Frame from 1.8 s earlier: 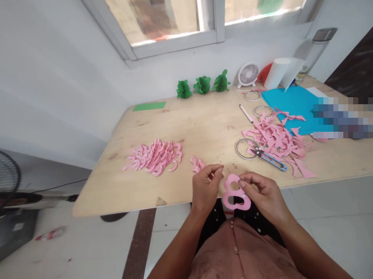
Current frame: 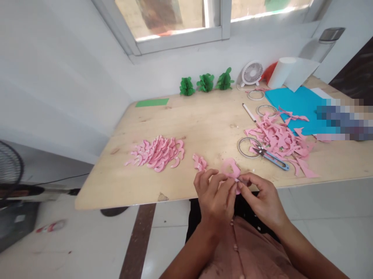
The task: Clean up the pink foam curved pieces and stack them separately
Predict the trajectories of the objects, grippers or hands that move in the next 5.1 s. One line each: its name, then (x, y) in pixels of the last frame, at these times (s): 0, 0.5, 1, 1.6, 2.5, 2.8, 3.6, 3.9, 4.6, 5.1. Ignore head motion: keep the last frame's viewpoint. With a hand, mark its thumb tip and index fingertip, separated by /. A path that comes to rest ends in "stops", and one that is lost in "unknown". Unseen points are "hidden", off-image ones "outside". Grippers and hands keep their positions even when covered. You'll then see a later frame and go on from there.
pink foam curved cutout: (233, 174) (236, 176) (237, 177) (237, 178) (233, 180) (234, 180) (233, 184) (231, 180) (234, 177) (234, 181)
left hand: (231, 183)/(237, 183) (232, 182)/(238, 185) (231, 183)/(237, 185) (232, 184)/(238, 189) (217, 159)/(220, 160) (216, 164)/(220, 162) (236, 185)/(224, 182) (226, 175)/(225, 180) (231, 180)/(229, 170) (233, 179)/(233, 180)

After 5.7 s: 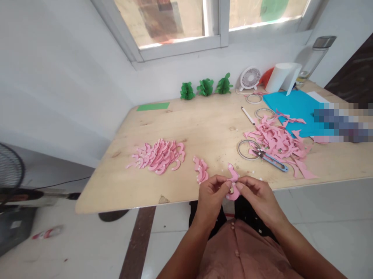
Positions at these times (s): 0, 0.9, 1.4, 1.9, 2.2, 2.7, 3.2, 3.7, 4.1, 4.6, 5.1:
pink foam curved cutout: (234, 181) (231, 188) (233, 185) (233, 179) (234, 178) (235, 182) (237, 192) (243, 199) (241, 198) (234, 197) (234, 202)
left hand: (234, 182)/(233, 186) (231, 175)/(229, 178) (230, 178)/(231, 181) (236, 189)/(235, 191) (237, 193)/(235, 195) (240, 201)/(237, 201) (240, 217)/(237, 206) (244, 225)/(244, 223) (238, 223)/(242, 217) (236, 218)/(236, 221) (228, 225)/(234, 223)
right hand: (236, 183)/(234, 192) (232, 190)/(236, 198) (234, 186)/(235, 194) (236, 185)/(234, 190) (237, 185)/(235, 191) (238, 192)/(236, 196) (240, 201)/(237, 203) (244, 213)/(242, 214) (243, 208)/(243, 210) (236, 210)/(235, 213) (236, 214)/(234, 216)

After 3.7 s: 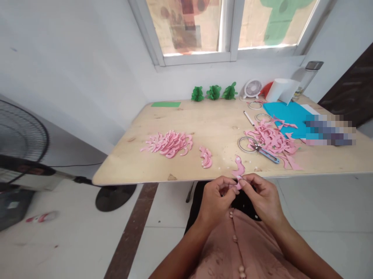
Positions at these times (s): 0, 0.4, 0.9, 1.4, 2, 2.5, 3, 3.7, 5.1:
pink foam curved cutout: (239, 172) (238, 171) (232, 172) (231, 177) (231, 178) (228, 176) (225, 177) (224, 181) (230, 184)
left hand: (238, 189)/(239, 189) (234, 187)/(238, 184) (233, 186)/(232, 189) (226, 193)/(231, 193) (228, 191)/(227, 193) (227, 188)/(226, 189) (227, 180)/(226, 177) (224, 178)/(225, 175) (232, 187)/(231, 184)
right hand: (239, 181)/(238, 185) (239, 179)/(238, 182) (233, 182)/(232, 185) (232, 186)/(231, 188) (233, 185)/(231, 189) (229, 186)/(227, 190) (230, 187)/(229, 192) (229, 183)/(227, 193) (232, 182)/(231, 187)

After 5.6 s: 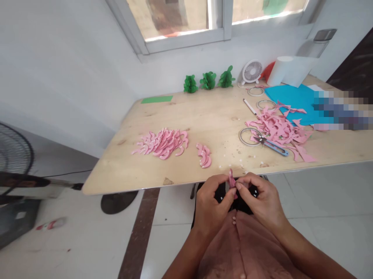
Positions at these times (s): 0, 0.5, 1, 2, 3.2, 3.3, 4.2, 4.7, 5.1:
pink foam curved cutout: (233, 184) (234, 190) (232, 191) (236, 193) (231, 193) (230, 192) (228, 195) (232, 194) (232, 194)
left hand: (233, 191)/(232, 182) (232, 190)/(232, 186) (231, 189)/(231, 186) (239, 197)/(236, 191) (230, 189)/(230, 186) (229, 188)/(229, 186) (233, 187)/(230, 188) stops
right hand: (238, 184)/(236, 191) (238, 184)/(237, 189) (236, 185)/(236, 192) (234, 183)/(234, 186) (236, 187)/(233, 188) (236, 190)/(233, 189) (235, 195)/(231, 191) stops

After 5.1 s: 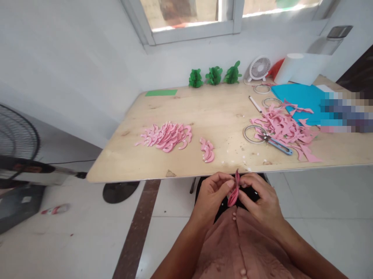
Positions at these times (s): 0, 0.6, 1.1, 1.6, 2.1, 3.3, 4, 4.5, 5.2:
pink foam curved cutout: (235, 189) (238, 187) (240, 186) (241, 185) (238, 183) (241, 180) (239, 176) (234, 178) (232, 178)
left hand: (236, 182)/(235, 183) (234, 185)/(233, 189) (238, 194)/(237, 196) (243, 198)/(241, 198) (231, 183)/(232, 187) (223, 176)/(220, 176) (230, 178)/(227, 173) (231, 176)/(229, 176) (231, 177)/(230, 175)
right hand: (239, 188)/(237, 188) (240, 186)/(239, 187) (243, 185)/(241, 186) (242, 184)/(241, 184) (240, 186)/(239, 185) (240, 193)/(237, 186) (245, 184)/(236, 179) (242, 190)/(234, 180) (242, 185)/(235, 190)

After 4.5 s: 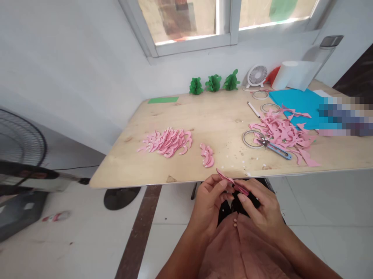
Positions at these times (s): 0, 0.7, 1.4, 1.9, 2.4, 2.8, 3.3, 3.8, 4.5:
left hand: (229, 181)/(228, 181) (229, 181)/(229, 180) (236, 190)/(232, 179) (236, 188)/(233, 186) (237, 191)/(237, 195) (237, 192)/(236, 197) (236, 191)/(235, 196) (235, 190)/(233, 194) (239, 191)/(237, 195)
right hand: (241, 195)/(233, 185) (241, 190)/(234, 194) (243, 187)/(238, 196) (243, 187)/(237, 193) (243, 186)/(240, 197) (245, 186)/(239, 193) (244, 187)/(240, 194) (244, 188)/(235, 193) (243, 190)/(241, 198)

